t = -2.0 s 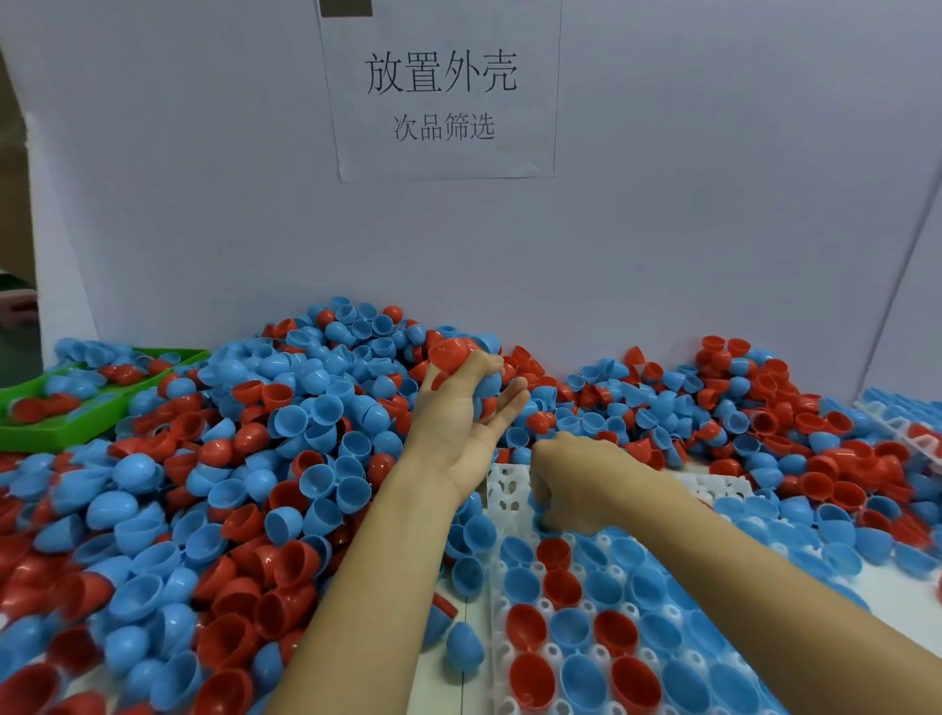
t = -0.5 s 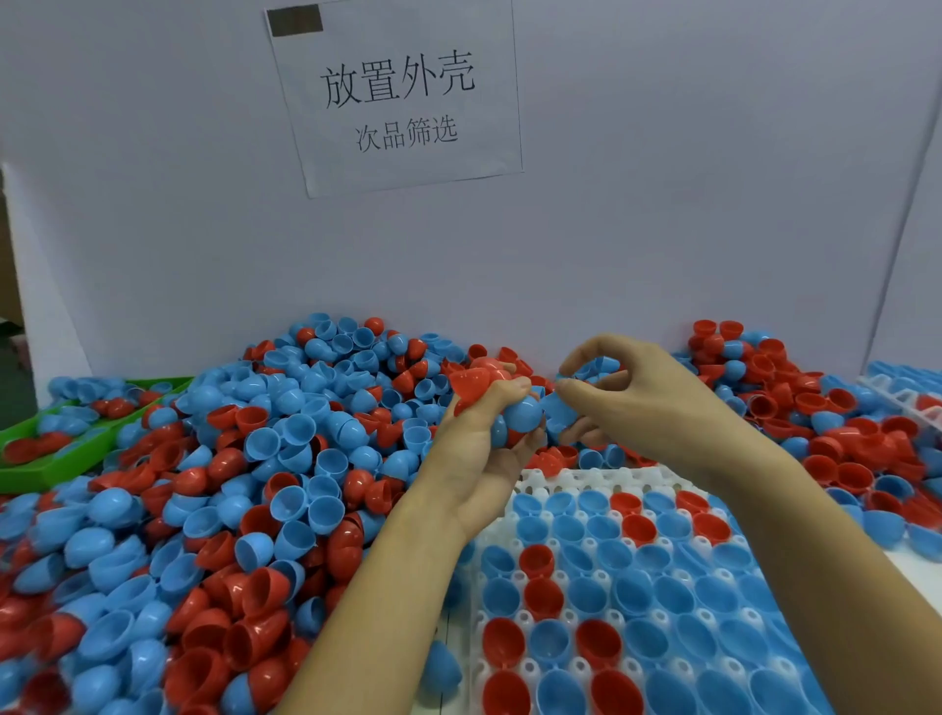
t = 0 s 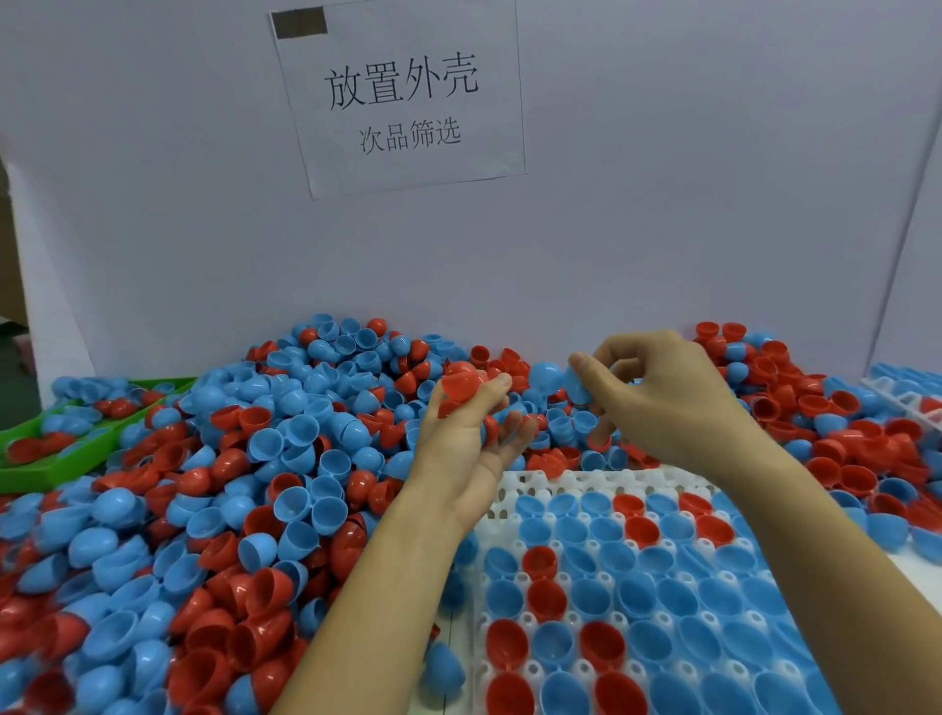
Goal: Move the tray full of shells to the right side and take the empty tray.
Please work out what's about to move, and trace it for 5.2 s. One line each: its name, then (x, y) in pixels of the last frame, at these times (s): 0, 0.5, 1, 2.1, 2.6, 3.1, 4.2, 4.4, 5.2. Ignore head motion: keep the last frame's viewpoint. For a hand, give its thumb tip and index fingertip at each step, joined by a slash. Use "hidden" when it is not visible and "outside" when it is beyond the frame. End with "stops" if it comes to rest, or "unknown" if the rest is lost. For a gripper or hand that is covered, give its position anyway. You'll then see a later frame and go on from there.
handful of red and blue shells: (465, 392) (465, 390) (454, 388) (414, 361) (436, 366) (529, 407) (501, 399) (503, 404) (500, 390)
blue plastic shell: (562, 382) (534, 402) (516, 404) (493, 510) (499, 523) stops
left hand: (517, 377)/(500, 376) (515, 377)/(514, 372) (508, 371)/(507, 371) (464, 360)/(444, 355) (487, 371)/(465, 368) (583, 408)/(553, 391) (533, 397)/(513, 380) (537, 402)/(522, 380) (523, 391)/(510, 365)
right hand: (567, 355)/(578, 389) (530, 396)/(543, 430) (558, 378)/(540, 392) (496, 506)/(500, 499) (510, 449)/(502, 446) (537, 390)/(538, 383) (567, 398)/(543, 388) (572, 402)/(539, 403) (530, 405)/(536, 402)

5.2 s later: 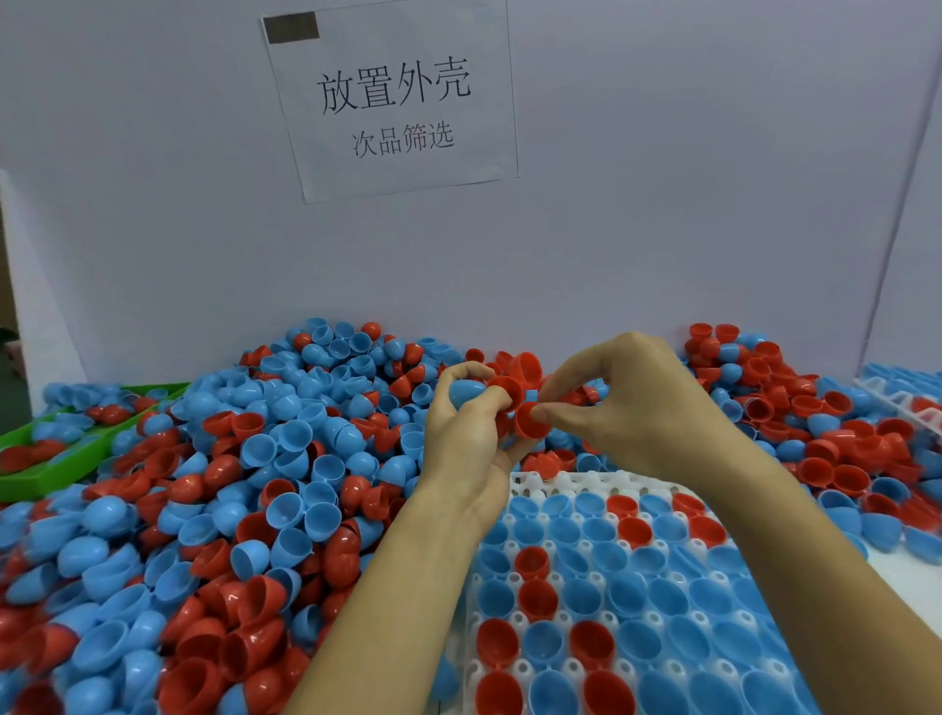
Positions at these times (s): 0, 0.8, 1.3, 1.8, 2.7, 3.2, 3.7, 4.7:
handful of red and blue shells: (493, 394) (497, 394) (499, 397) (504, 395) (516, 402) (529, 425) (520, 417) (536, 426)
red plastic shell: (536, 419) (738, 406) (729, 466) stops
red plastic shell: (517, 379) (524, 383) (525, 391) (534, 388) (579, 372) (613, 351) (701, 450) (707, 473)
left hand: (516, 394)/(503, 368) (514, 393)/(502, 367) (515, 400)/(501, 377) (523, 397)/(512, 374) (561, 383)/(551, 375) (539, 365)/(547, 370) (524, 364)/(545, 359) (549, 382)/(580, 394)
right hand: (523, 409)/(529, 405) (741, 406)/(718, 384) (741, 471)/(707, 461) (701, 421)/(673, 412) (585, 367)/(572, 361) (613, 354)/(605, 344) (714, 447)/(712, 459) (553, 382)/(540, 368)

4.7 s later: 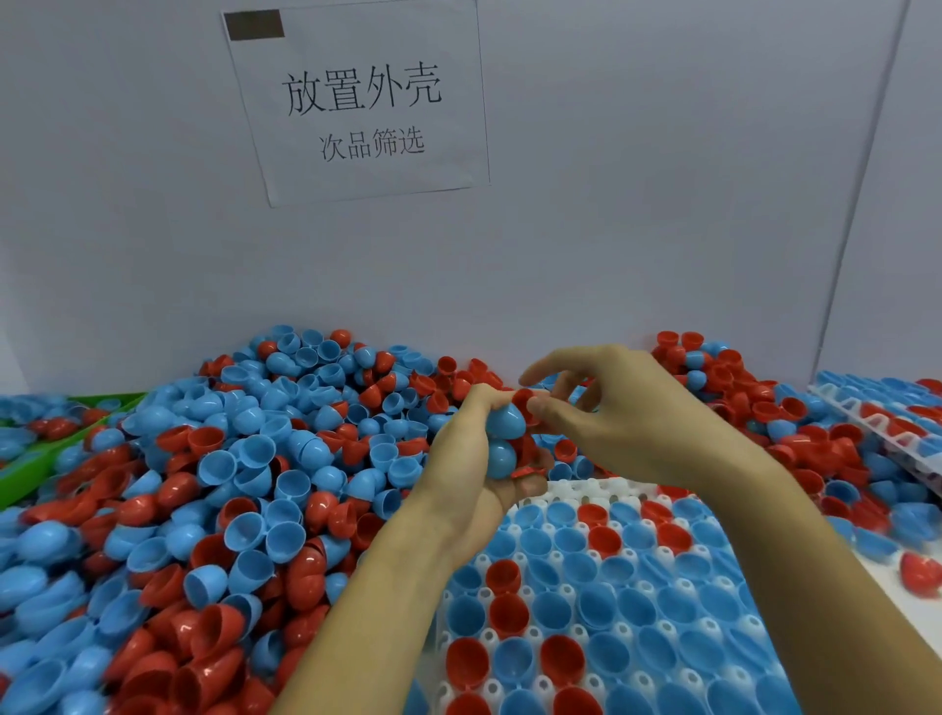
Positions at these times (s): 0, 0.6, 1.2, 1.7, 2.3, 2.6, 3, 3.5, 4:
handful of red and blue shells: (506, 439) (501, 439) (493, 426) (507, 445) hidden hidden hidden hidden hidden
red plastic shell: (527, 410) (545, 419) (544, 383) (564, 386) (640, 483) stops
blue plastic shell: hidden hidden hidden hidden (490, 444) (497, 437) (531, 438) (540, 430) (548, 426)
left hand: (519, 395)/(550, 407) (501, 408)/(534, 413) (541, 406)/(539, 394) (527, 402)/(543, 406) (488, 418)/(524, 407) (489, 422)/(518, 401) (549, 415)/(553, 422) (529, 390)/(521, 396) (507, 379)/(509, 392)
right hand: (523, 395)/(510, 381) (567, 395)/(560, 398) (557, 400)/(562, 401) (572, 384)/(557, 371) (655, 470)/(644, 488) (659, 469)/(641, 474) (547, 396)/(520, 390) (548, 424)/(548, 424) (553, 422)/(541, 411)

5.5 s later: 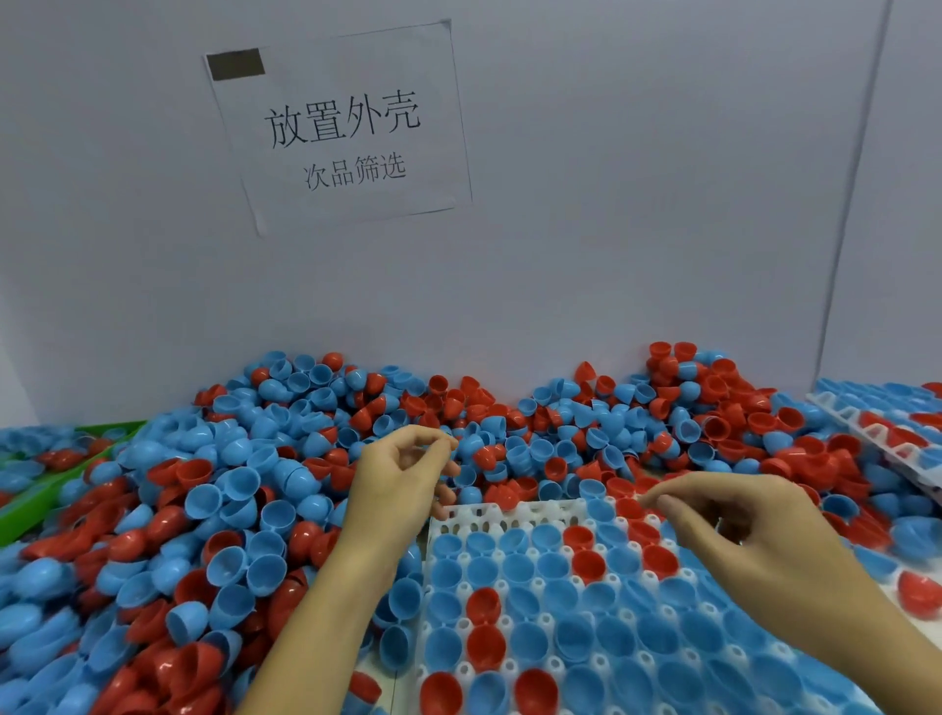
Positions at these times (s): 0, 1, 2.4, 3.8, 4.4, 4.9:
handful of blue shells: hidden (536, 419) (442, 395) (466, 461) (454, 476) (390, 453)
red half shell: hidden hidden hidden (512, 397) (535, 395) (519, 391)
blue plastic shell: hidden hidden hidden hidden (501, 424) (413, 393)
left hand: (445, 441)/(456, 445) (526, 447)/(542, 424) (436, 397)/(445, 384) (489, 384)/(506, 401) (492, 419)/(505, 430) (417, 387)/(425, 404)
right hand: (657, 505)/(640, 513) (673, 497)/(660, 502) (656, 509)/(645, 512) (495, 406)/(500, 374) (513, 373)/(511, 386) (488, 360)/(489, 345)

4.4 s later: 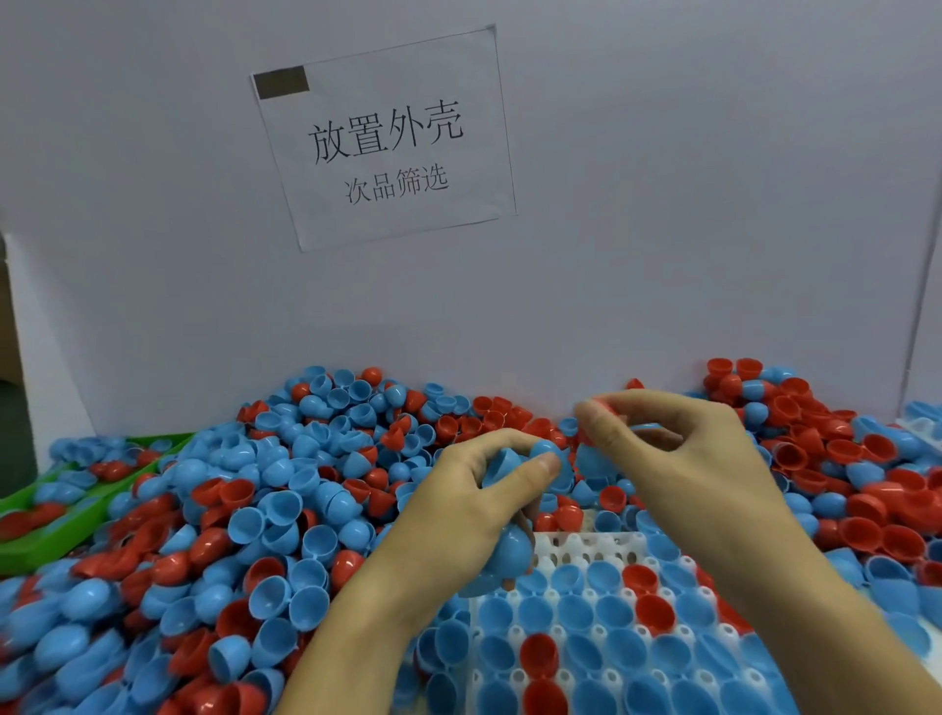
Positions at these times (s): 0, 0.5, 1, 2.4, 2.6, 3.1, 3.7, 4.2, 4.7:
handful of blue shells: (514, 516) (441, 485) (429, 486) (493, 538) (501, 538) (486, 525) (469, 514) (499, 529) (508, 517)
red half shell: (592, 420) (598, 413) (279, 213) (84, 439) stops
blue plastic shell: (574, 464) (472, 425) (450, 417) (531, 435) (546, 433) (619, 483) (619, 536) (617, 552) (617, 552)
left hand: (556, 453)/(569, 464) (471, 414)/(479, 433) (457, 416)/(462, 438) (535, 425)/(552, 459) (546, 425)/(564, 458) (503, 421)/(527, 457) (474, 415)/(503, 457) (509, 455)/(539, 472) (546, 439)/(566, 461)
right hand: (582, 404)/(578, 417) (565, 395)/(558, 374) (251, 254)/(357, 163) (541, 440)/(536, 419) (552, 430)/(568, 401) (616, 472)/(627, 478) (644, 525)/(631, 530) (499, 458)/(487, 448) (528, 442)/(518, 430)

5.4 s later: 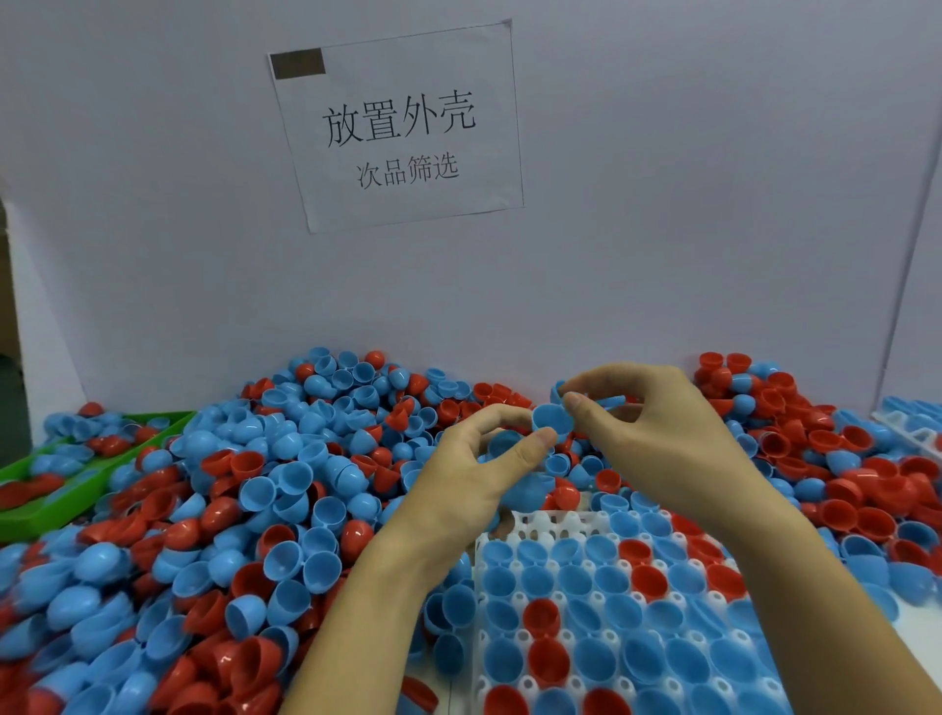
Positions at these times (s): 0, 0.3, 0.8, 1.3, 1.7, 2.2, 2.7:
handful of blue shells: (520, 475) (515, 469) (492, 466) (474, 458) (474, 458) (480, 461) (491, 468)
blue plastic shell: (556, 413) (561, 423) (616, 404) (586, 510) (592, 513) (591, 515) (583, 517)
left hand: (555, 425)/(556, 418) (570, 445)/(561, 424) (542, 431)/(530, 422) (511, 416)/(505, 416) (509, 411)/(507, 414) (515, 414)/(514, 418) (473, 407)/(514, 422)
right hand: (560, 389)/(554, 385) (549, 420)/(557, 401) (605, 394)/(610, 393) (601, 501)/(596, 509) (603, 509)/(600, 513) (587, 507)/(582, 508) (515, 413)/(504, 423)

